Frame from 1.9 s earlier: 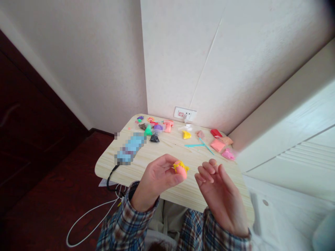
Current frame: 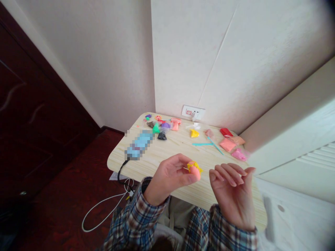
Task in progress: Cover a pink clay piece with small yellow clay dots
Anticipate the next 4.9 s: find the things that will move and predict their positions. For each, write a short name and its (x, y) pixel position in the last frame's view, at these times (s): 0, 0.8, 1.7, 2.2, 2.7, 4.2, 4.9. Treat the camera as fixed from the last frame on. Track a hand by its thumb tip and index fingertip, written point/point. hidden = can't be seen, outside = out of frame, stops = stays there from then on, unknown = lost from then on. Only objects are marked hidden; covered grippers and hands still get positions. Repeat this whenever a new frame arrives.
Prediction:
pink clay piece with yellow dots: (195, 170) (199, 176) (205, 181) (206, 182) (204, 180) (201, 179) (198, 180)
left hand: (203, 181)/(191, 170) (215, 191)/(197, 176) (225, 198)/(205, 185) (226, 199)/(204, 184) (223, 196)/(204, 183) (214, 196)/(202, 180) (205, 192)/(198, 179)
right hand: (253, 166)/(244, 180) (228, 163)/(227, 164) (210, 177)/(221, 165) (216, 178)/(221, 165) (209, 175)/(216, 162) (203, 172)/(200, 175) (205, 174)/(204, 179)

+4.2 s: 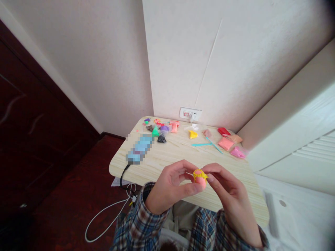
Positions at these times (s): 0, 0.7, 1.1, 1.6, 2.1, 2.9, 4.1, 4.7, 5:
pink clay piece with yellow dots: (200, 178) (197, 180) (194, 179) (199, 180) (196, 178) (194, 178) (194, 175) (198, 177) (200, 178)
left hand: (212, 193)/(201, 179) (204, 190)/(198, 179) (200, 190)/(194, 183) (208, 186)/(197, 182) (203, 186)/(196, 179) (201, 183)/(193, 180) (204, 183)/(192, 176) (209, 182)/(203, 181) (206, 184)/(209, 180)
right hand: (202, 172)/(199, 175) (203, 173)/(203, 179) (207, 176)/(204, 183) (206, 179)/(203, 182) (203, 176)/(202, 177) (204, 175)/(204, 179) (220, 164)/(216, 170) (213, 173)/(215, 178) (215, 175)/(210, 177)

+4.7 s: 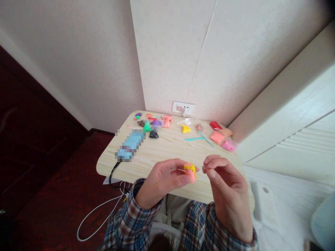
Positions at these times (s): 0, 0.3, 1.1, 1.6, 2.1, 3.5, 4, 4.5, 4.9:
pink clay piece with yellow dots: (190, 173) (193, 173) (187, 171) (187, 171) (189, 172) (191, 187) (189, 187) (190, 183) (187, 183)
left hand: (201, 179)/(195, 176) (198, 180)/(201, 175) (193, 173)/(193, 169) (197, 178)/(183, 166) (196, 175)/(185, 166) (194, 190)/(192, 179) (189, 190)/(190, 181) (194, 184)/(190, 177) (191, 182)/(190, 174)
right hand: (206, 168)/(207, 173) (207, 170)/(202, 172) (194, 173)/(192, 176) (191, 176)/(191, 175) (195, 170)/(195, 158) (195, 169)/(194, 169) (194, 171)/(193, 173) (197, 169)/(196, 174) (207, 165)/(205, 168)

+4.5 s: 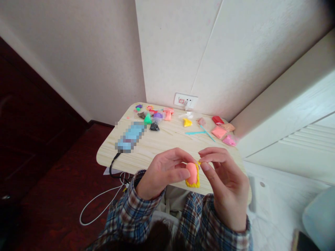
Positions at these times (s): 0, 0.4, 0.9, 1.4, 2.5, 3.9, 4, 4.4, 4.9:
pink clay piece with yellow dots: (192, 174) (190, 174) (190, 164) (192, 161) (193, 165) (202, 168) (203, 170) (209, 173) (207, 170)
left hand: (198, 175)/(192, 169) (194, 173)/(193, 166) (192, 162)/(194, 156) (200, 180)/(197, 154) (200, 182)/(192, 156) (212, 190)/(204, 161) (215, 191)/(206, 161) (221, 196)/(212, 166) (220, 197)/(211, 163)
right hand: (198, 161)/(197, 166) (210, 158)/(207, 161) (224, 153)/(216, 156) (221, 151)/(215, 155) (220, 159)/(217, 163) (205, 178)/(203, 178) (205, 179)/(204, 180) (214, 183)/(212, 182) (227, 184)/(209, 175)

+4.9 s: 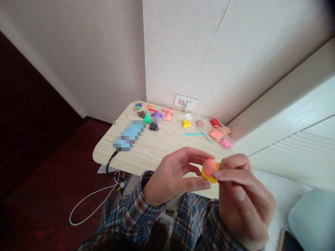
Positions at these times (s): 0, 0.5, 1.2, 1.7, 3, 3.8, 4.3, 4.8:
pink clay piece with yellow dots: (210, 170) (208, 169) (193, 204) hidden hidden hidden hidden hidden
left hand: (223, 196)/(213, 163) (219, 192)/(211, 161) (203, 249)/(198, 194) unknown
right hand: (229, 185)/(212, 175) (237, 186)/(219, 179) (207, 185)/(201, 187) unknown

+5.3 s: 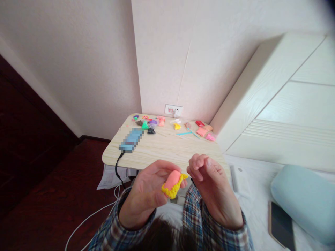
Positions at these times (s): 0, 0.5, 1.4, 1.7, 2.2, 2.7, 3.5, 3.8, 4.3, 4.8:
pink clay piece with yellow dots: (173, 183) (179, 184) (185, 186) (185, 189) (187, 191) (183, 200) (185, 209) (182, 207) (179, 201) (180, 199)
left hand: (170, 198)/(175, 177) (181, 203)/(182, 175) (195, 206)/(189, 177) (195, 210)/(192, 177) (194, 215)/(192, 180) (191, 240)/(186, 184) outside/(180, 193) outside/(183, 191) (171, 250)/(183, 189) (177, 243)/(184, 185)
right hand: (204, 155)/(195, 171) (220, 155)/(211, 178) (184, 201)/(180, 198) (185, 201)/(179, 191) (196, 196)/(208, 193) (206, 184)/(207, 189) (191, 182)/(192, 189) (189, 186)/(190, 196) (194, 180)/(193, 184) (191, 181)/(190, 189)

